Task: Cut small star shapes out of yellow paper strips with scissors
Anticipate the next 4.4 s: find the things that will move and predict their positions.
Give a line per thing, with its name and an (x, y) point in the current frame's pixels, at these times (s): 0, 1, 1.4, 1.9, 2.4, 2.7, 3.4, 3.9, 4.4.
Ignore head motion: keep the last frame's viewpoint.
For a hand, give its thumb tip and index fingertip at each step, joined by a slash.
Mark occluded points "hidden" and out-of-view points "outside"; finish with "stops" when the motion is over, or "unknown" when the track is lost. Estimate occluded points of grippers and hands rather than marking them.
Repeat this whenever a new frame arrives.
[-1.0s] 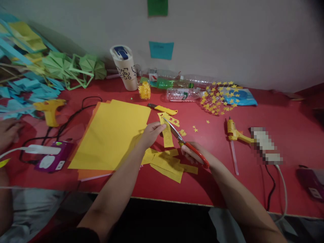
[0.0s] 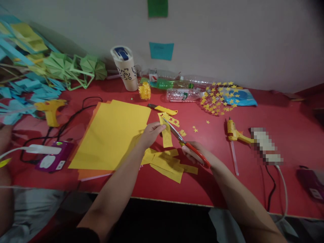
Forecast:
yellow paper strip: (166, 133) (160, 128) (161, 122) (157, 116) (149, 119) stops
left hand: (167, 125)/(159, 132) (158, 117)/(163, 124) (159, 123)/(162, 115) (157, 118)/(151, 119) (162, 118)/(161, 125) (161, 119)/(160, 126) stops

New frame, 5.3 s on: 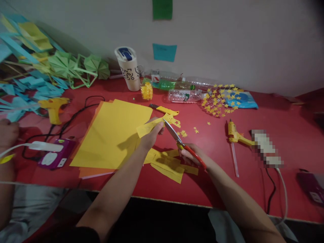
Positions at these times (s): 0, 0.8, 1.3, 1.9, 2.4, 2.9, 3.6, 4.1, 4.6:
yellow paper strip: (150, 126) (152, 128) (152, 128) (152, 128) (149, 116) (153, 107) (159, 108) stops
left hand: (165, 121)/(162, 129) (167, 122)/(165, 129) (166, 121)/(164, 130) (166, 121)/(164, 130) (161, 121)/(160, 126) (158, 118)/(156, 123) stops

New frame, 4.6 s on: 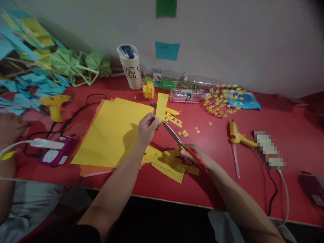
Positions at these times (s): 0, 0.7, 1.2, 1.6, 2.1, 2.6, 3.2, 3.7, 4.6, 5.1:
yellow paper strip: (161, 107) (162, 107) (162, 108) (163, 108) (163, 108) (154, 110) (153, 117) (154, 115) stops
left hand: (159, 118)/(156, 124) (159, 118)/(156, 124) (160, 119)/(156, 124) (160, 119)/(156, 123) (160, 118)/(156, 123) (162, 120)/(160, 121) (167, 123)/(165, 129) (167, 123)/(165, 129) (167, 124)/(165, 129) (166, 123)/(163, 126)

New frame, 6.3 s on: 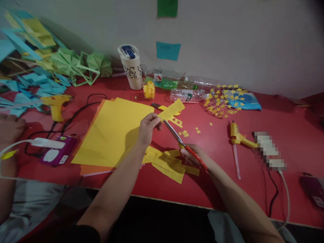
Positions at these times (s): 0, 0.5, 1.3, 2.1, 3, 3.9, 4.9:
yellow paper strip: (172, 111) (171, 112) (172, 117) (172, 119) (172, 119) (172, 111) (173, 110)
left hand: (161, 118)/(159, 121) (160, 120)/(158, 123) (160, 121)/(157, 124) (160, 122)/(156, 124) (160, 122)/(157, 124) (165, 122)/(159, 126) (166, 122)/(163, 127)

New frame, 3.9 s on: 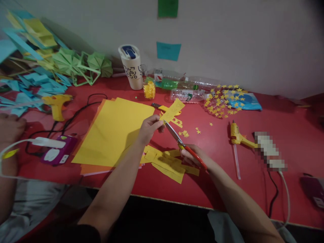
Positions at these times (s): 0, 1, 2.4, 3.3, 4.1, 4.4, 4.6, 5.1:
yellow paper strip: (172, 111) (173, 110) (178, 120) (170, 127) stops

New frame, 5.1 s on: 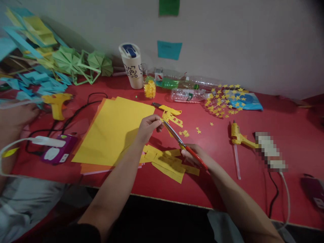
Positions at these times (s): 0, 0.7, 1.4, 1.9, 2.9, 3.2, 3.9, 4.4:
yellow paper strip: (170, 128) (170, 130) (170, 130) (169, 129) (170, 130) (175, 130) (176, 124) (176, 122)

